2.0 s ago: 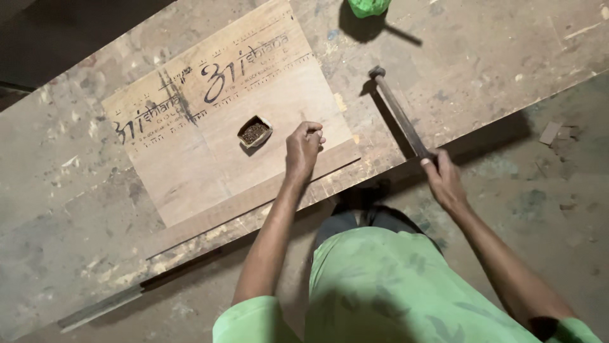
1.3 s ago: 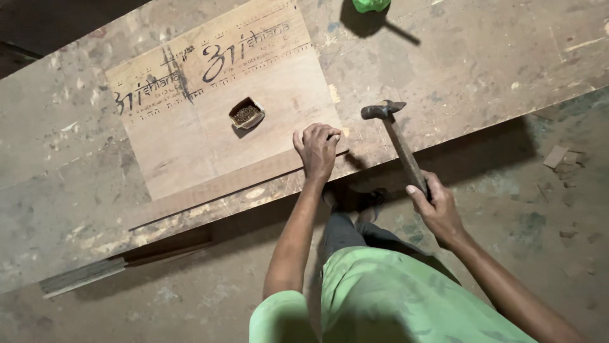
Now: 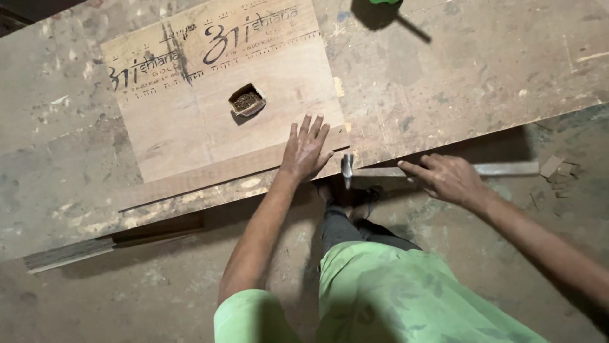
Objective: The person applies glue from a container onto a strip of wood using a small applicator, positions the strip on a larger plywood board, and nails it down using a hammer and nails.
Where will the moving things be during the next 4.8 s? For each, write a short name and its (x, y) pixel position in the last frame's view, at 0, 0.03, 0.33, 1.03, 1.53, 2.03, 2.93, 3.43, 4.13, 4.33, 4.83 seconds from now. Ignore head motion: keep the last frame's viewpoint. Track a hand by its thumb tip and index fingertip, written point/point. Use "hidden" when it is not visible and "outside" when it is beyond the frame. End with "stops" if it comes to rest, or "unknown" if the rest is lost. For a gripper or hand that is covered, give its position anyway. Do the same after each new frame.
hammer with wooden handle: (400, 172) (399, 172) (396, 155) (384, 144) (381, 146) (380, 148) (456, 105) (456, 105) (456, 105) (450, 91) (433, 104)
left hand: (332, 154)/(326, 124) (332, 154)/(326, 124) (331, 152)/(326, 123) (333, 150)/(326, 123) (333, 149)/(326, 121) (334, 148)/(326, 122) (235, 98)/(233, 85) (234, 84)/(236, 81) (210, 93)/(212, 90) (202, 105)/(201, 102) (204, 125)/(206, 123)
right hand: (419, 186)/(402, 164) (420, 184)/(399, 164) (428, 161)/(400, 144) (410, 181)/(396, 148) (413, 186)/(396, 151) (403, 188)/(398, 163) (400, 121)/(406, 103) (285, 147)/(278, 122) (350, 123)/(354, 104) (426, 114)/(444, 105) (396, 141)/(406, 140)

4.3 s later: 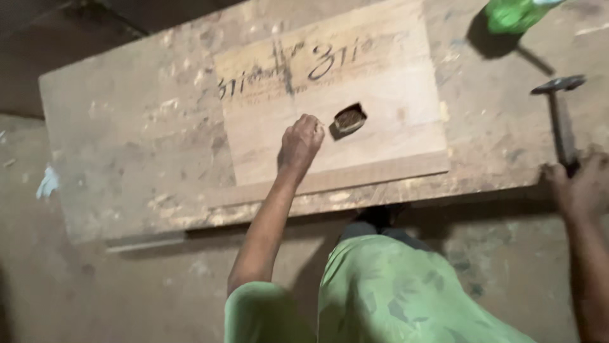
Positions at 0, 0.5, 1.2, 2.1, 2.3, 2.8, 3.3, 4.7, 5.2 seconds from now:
hammer with wooden handle: (565, 145) (552, 158) (369, 205) (300, 196) (299, 196) (295, 194) (294, 199) (463, 195) (489, 195)
left hand: (319, 130)/(318, 127) (305, 146)/(308, 144) (240, 188)/(239, 183) (250, 186)/(246, 183) (248, 186)/(246, 182) (241, 186)/(238, 179) (242, 184)/(235, 179) (366, 117)/(361, 108) (354, 105)/(356, 100)
right hand: (551, 170)/(575, 163) (523, 196)/(532, 196) (345, 247)/(355, 234) (289, 230)/(278, 207) (290, 232)/(279, 209) (290, 230)/(277, 211) (286, 233)/(273, 220) (470, 225)/(486, 202) (486, 221)/(505, 200)

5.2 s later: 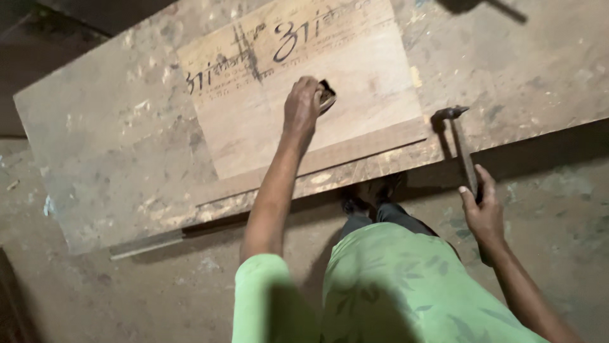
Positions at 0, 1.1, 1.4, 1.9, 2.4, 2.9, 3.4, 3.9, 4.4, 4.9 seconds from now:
hammer with wooden handle: (467, 164) (428, 223) (424, 235) (402, 238) (344, 219) (351, 219) (350, 221) (345, 216) (353, 228) (342, 211)
left hand: (320, 93)/(320, 87) (292, 180)/(295, 171) (301, 179)/(302, 172) (310, 177)/(308, 173) (307, 178)/(306, 172) (309, 182)/(296, 164) (302, 188)/(293, 158) (293, 183)/(294, 158) (297, 189)/(293, 160) (299, 187)/(295, 159)
right hand: (462, 190)/(478, 167) (421, 244)/(435, 222) (418, 256)/(432, 233) (398, 263)/(411, 237) (360, 245)/(352, 222) (366, 247)/(361, 223) (368, 254)/(362, 228) (369, 247)/(356, 223) (369, 250)/(357, 231) (374, 246)/(357, 220)

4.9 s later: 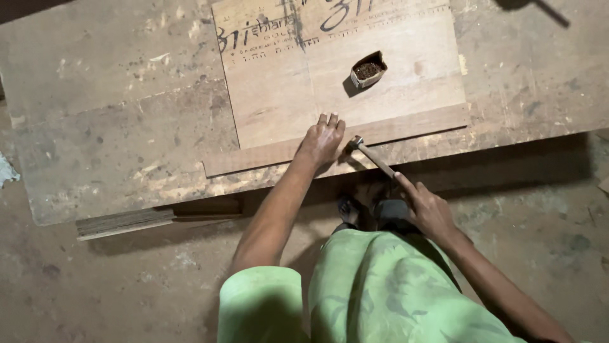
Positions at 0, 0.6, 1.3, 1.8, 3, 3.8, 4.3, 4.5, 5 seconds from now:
hammer with wooden handle: (388, 171) (417, 158) (501, 131) (494, 129) (518, 185) (499, 174) (454, 161) (473, 165) (509, 167)
left hand: (337, 151)/(339, 121) (338, 156)/(337, 121) (366, 66)/(374, 61) (376, 64)/(379, 60) (382, 111)/(384, 104) (412, 130)/(412, 127) (396, 137)/(408, 124) (403, 131)/(404, 116) (401, 132)/(402, 119)
right hand: (416, 209)/(406, 178) (434, 199)/(433, 167) (501, 158)/(512, 136) (498, 153)/(509, 132) (507, 197)/(527, 178) (493, 200)/(509, 177) (465, 195)/(469, 167) (481, 200)/(495, 174) (504, 192)/(533, 175)

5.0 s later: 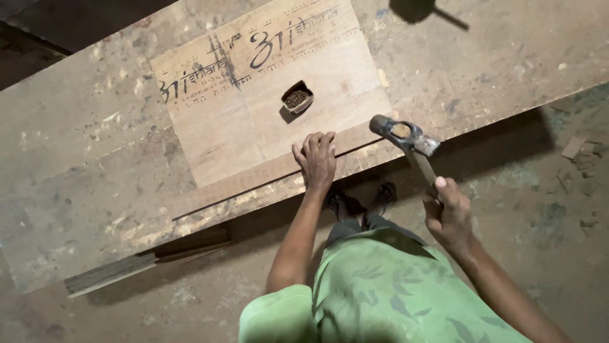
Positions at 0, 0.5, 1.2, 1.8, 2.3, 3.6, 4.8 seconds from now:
hammer with wooden handle: (423, 170) (437, 173) (436, 185) (437, 187) (445, 168) (386, 161) (398, 161)
left hand: (336, 146)/(333, 133) (325, 129)/(320, 118) (290, 83)/(293, 76) (309, 80)/(296, 75) (321, 124)/(324, 120) (334, 135)/(339, 127) (331, 129)/(326, 117)
right hand: (428, 193)/(441, 177) (440, 200)/(448, 177) (438, 208)/(448, 188) (437, 208)/(448, 188) (443, 188)/(453, 167) (408, 189)/(399, 163) (419, 178)/(413, 159)

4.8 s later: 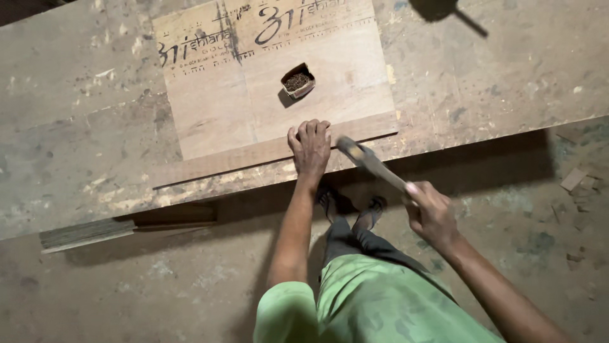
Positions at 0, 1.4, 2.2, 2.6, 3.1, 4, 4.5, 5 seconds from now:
hammer with wooden handle: (388, 176) (389, 158) (383, 146) (382, 148) (341, 192) (260, 192) (255, 191) (255, 187)
left hand: (330, 135)/(326, 122) (324, 130)/(320, 118) (295, 84)/(293, 81) (255, 106)/(252, 106) (222, 174)/(223, 170) (234, 168)/(235, 162) (226, 166)/(215, 152) (225, 168)/(215, 153)
right hand: (408, 196)/(403, 176) (408, 193)/(400, 162) (386, 169)/(394, 145) (382, 168)/(392, 146) (341, 215)/(352, 191) (278, 217)/(269, 193) (279, 218)/(263, 194) (275, 215)/(262, 193)

